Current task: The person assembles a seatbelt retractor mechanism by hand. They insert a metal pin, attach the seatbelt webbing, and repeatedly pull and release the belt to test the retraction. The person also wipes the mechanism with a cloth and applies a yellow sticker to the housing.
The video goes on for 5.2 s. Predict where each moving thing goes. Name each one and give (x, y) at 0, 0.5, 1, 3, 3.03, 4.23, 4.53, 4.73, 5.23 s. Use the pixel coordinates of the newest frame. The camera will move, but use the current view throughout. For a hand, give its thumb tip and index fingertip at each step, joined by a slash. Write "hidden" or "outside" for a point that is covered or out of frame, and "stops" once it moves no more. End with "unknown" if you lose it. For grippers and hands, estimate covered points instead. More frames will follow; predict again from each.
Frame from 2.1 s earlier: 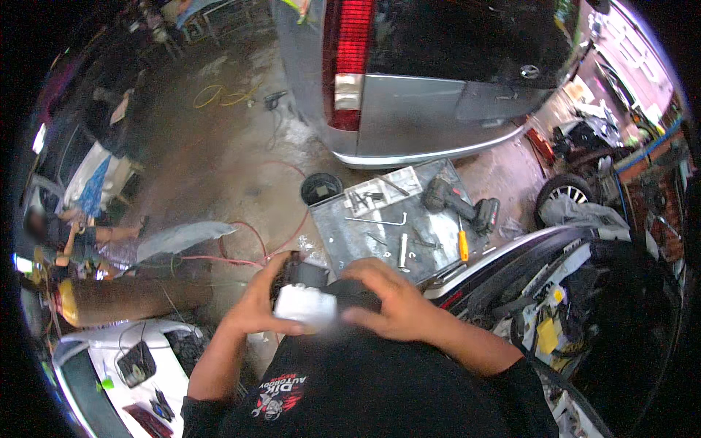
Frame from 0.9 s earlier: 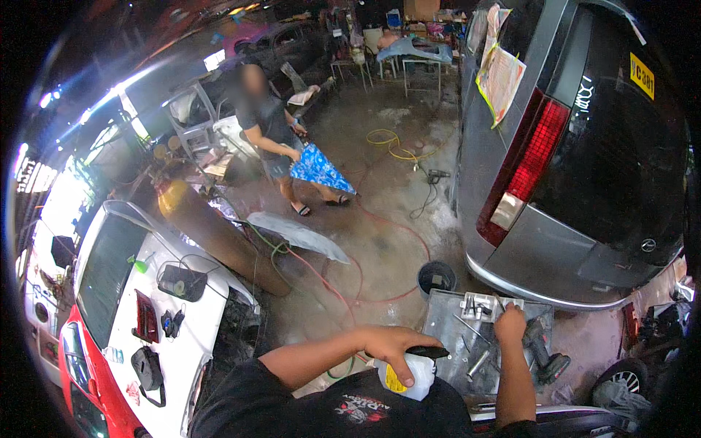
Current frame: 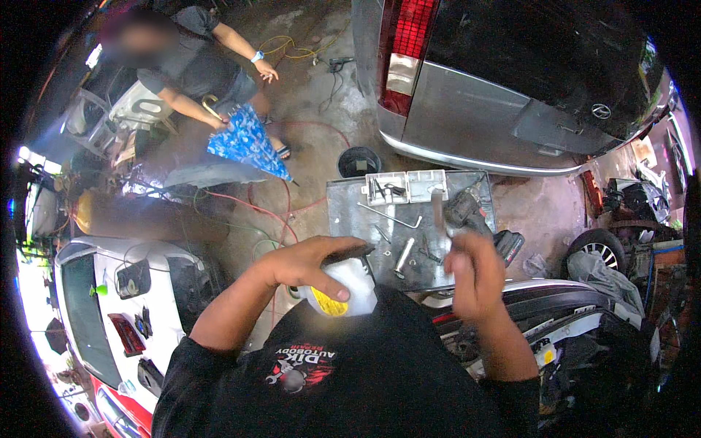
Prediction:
black and white seatbelt retractor with webbing: (344, 269) (386, 271) (400, 277) (353, 298) (354, 292) (330, 187) (352, 169) (337, 169) (307, 179)
white plastic cover with yellow sticker: (341, 289) (385, 295) (398, 301) (356, 327) (356, 322) (299, 196) (326, 152) (314, 149) (289, 159)
dark metal pliers: (441, 218) (445, 302) (475, 302) (450, 272) (450, 273) (440, 246) stops
left hand: (344, 304)/(364, 246) (396, 311)/(393, 243) (408, 318)/(404, 242) (342, 351)/(351, 256) (341, 346)/(348, 252) (268, 180)/(307, 148) (307, 125)/(351, 130) (299, 125)/(355, 145) (267, 137)/(316, 146)
right hand: (448, 251)/(443, 238) (467, 321)/(460, 305) (471, 316)/(474, 306) (463, 286)/(454, 286) (462, 289)/(454, 286) (435, 257)/(443, 240) (432, 269)/(449, 258) (380, 280)/(401, 269) (279, 246)/(310, 230)

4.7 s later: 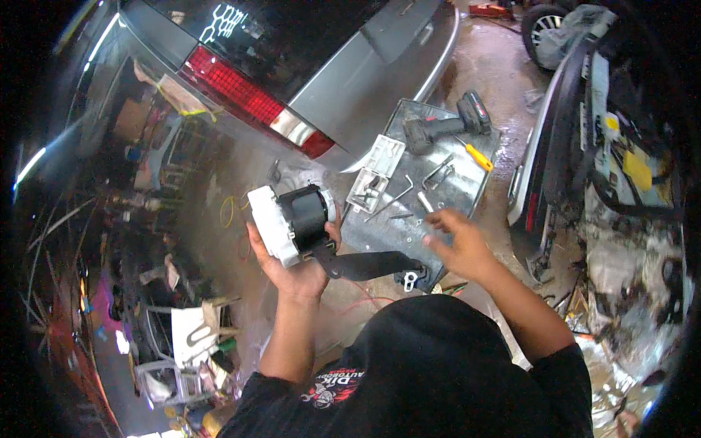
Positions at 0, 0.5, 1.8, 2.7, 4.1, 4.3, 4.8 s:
black and white seatbelt retractor with webbing: (297, 219) (294, 246) (352, 318) (305, 311) (291, 311) (290, 312) (280, 313)
white plastic cover with yellow sticker: (271, 226) (271, 248) (325, 290) (300, 296) (283, 299) (283, 300) (272, 301)
left hand: (248, 224)/(287, 195) (244, 251)/(275, 224) (313, 292)/(336, 274) (281, 293)/(303, 286) (266, 300)/(287, 288) (265, 302)/(286, 290) (257, 302)/(277, 289)
right hand: (426, 245)/(429, 221) (336, 305)/(343, 273) (371, 363)/(377, 352) (319, 337)/(324, 330) (311, 344)/(311, 334) (308, 338)/(306, 330) (305, 338)/(303, 328)

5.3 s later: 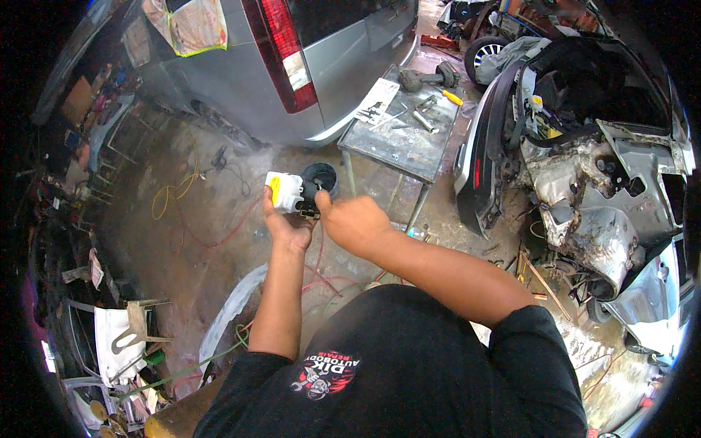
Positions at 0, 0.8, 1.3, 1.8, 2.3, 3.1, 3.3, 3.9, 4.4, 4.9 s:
black and white seatbelt retractor with webbing: (298, 196) (289, 216) (331, 273) (339, 275) (342, 275) (340, 279) (341, 279) (342, 279) (343, 280) (345, 285)
white plastic cover with yellow sticker: (283, 192) (273, 227) (339, 306) (344, 305) (347, 304) (349, 308) (352, 308) (353, 308) (355, 311) (356, 314)
left hand: (263, 188)/(288, 180) (251, 230)/(286, 202) (302, 287)/(330, 236) (325, 275)/(340, 246) (329, 279)/(355, 252) (328, 299)/(347, 258) (333, 296)/(350, 257) (345, 293)/(352, 259) (347, 295)/(354, 262) (349, 298)/(355, 267)
right hand: (329, 217)/(327, 205) (346, 257)/(344, 243) (405, 262)/(391, 260) (410, 268)/(404, 255) (406, 254)/(405, 249) (394, 253)/(400, 249) stops

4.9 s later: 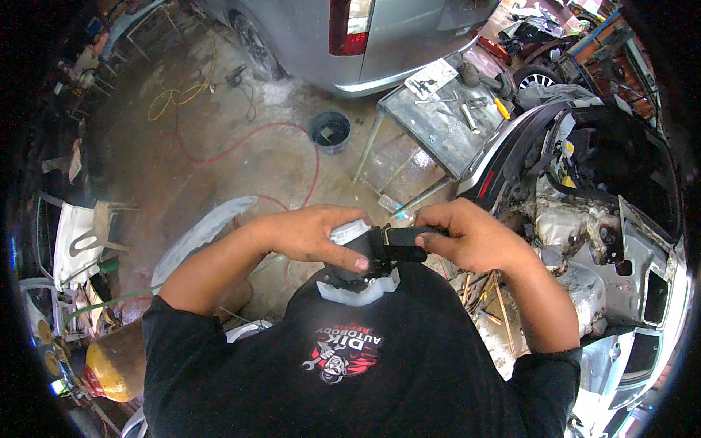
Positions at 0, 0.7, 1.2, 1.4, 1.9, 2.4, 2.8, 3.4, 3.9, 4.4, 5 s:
black and white seatbelt retractor with webbing: (357, 255) (366, 210) (421, 214) (428, 216) (436, 221) (437, 220) (430, 216) (425, 225) (414, 233) (395, 238) (395, 245)
white plastic cover with yellow sticker: (358, 290) (384, 229) (440, 235) (447, 237) (455, 242) (458, 238) (453, 224) (454, 228) (465, 222) (461, 166) (450, 125)
left hand: (360, 272)/(368, 237) (363, 183)/(378, 202) (422, 189)/(421, 202) (430, 193)/(428, 203) (437, 207)/(428, 202) (430, 211)/(424, 203) (415, 202)/(421, 201) (406, 208)/(418, 207) (388, 212)/(411, 210) (360, 217)/(396, 212) (359, 227)/(387, 217)
right hand: (422, 244)/(427, 240) (410, 211)/(410, 183) (440, 257)/(442, 202) (450, 256)/(450, 205) (459, 257)/(454, 217) (456, 257)/(459, 202) (448, 252)/(455, 177) (449, 249)/(448, 176) (462, 240)/(441, 175) (459, 164)/(463, 141) (447, 183)/(421, 140)

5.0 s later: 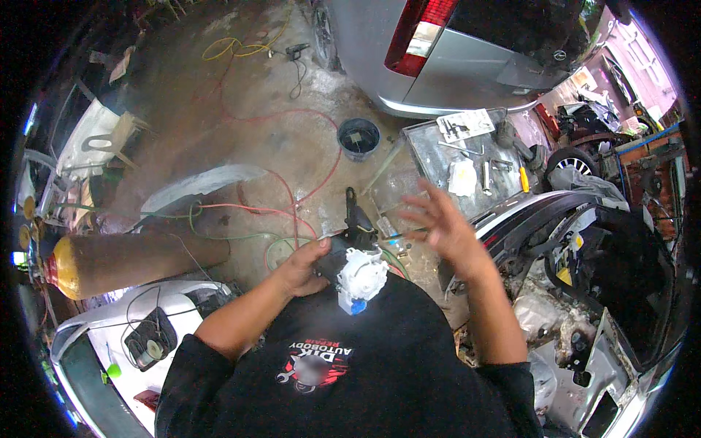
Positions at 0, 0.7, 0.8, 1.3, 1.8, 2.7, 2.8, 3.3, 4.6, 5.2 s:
black and white seatbelt retractor with webbing: (354, 269) (356, 265) (355, 265) (364, 280) (340, 284) (342, 288) (341, 284) (348, 265) (354, 265) (359, 273)
left hand: (326, 239)/(360, 241) (333, 228)/(361, 242) (331, 227)/(359, 243) (334, 273)/(367, 240) (333, 289)/(356, 255) (329, 306)/(359, 262) (332, 300)/(362, 262) (357, 264)/(373, 226) (354, 264)/(369, 259) (357, 287)/(374, 243)
right hand: (425, 234)/(424, 183) (376, 274)/(370, 215) (372, 286)/(370, 216) (382, 316)/(384, 214) (405, 267)/(400, 261) (415, 266)/(419, 267) (417, 264)/(421, 266) (408, 279)/(403, 255) (418, 267)/(432, 266) (425, 276)/(433, 260)

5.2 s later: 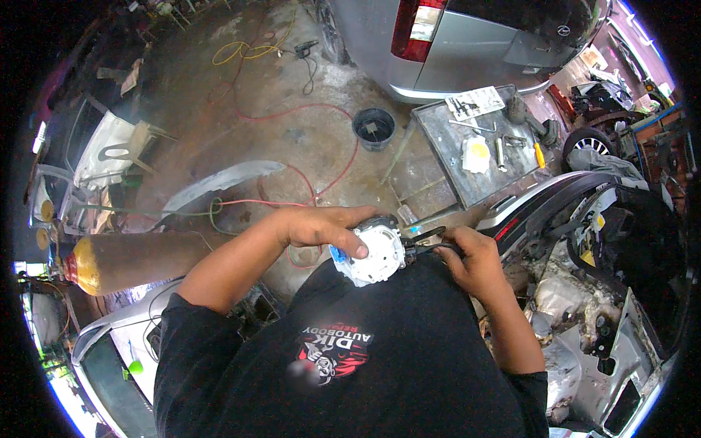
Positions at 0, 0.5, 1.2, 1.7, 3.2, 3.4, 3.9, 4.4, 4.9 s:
black and white seatbelt retractor with webbing: (370, 250) (390, 261) (406, 263) (397, 260) (448, 277) (454, 280) (455, 288) (461, 280) (472, 253)
left hand: (365, 260)/(385, 220) (374, 302)/(408, 207) (370, 294)/(418, 217) (364, 293)/(406, 215) (430, 312)/(469, 246) (440, 315)/(475, 251) (445, 323)/(477, 259) (445, 319)/(480, 248) (468, 286)/(478, 228)
right hand: (438, 250)/(445, 234) (446, 272)/(448, 226) (470, 280)/(466, 239) (463, 276)/(452, 244) (477, 295)/(482, 267) (482, 287)/(481, 272) (483, 280)/(481, 278) (492, 283)/(484, 266) (477, 288)/(491, 228)

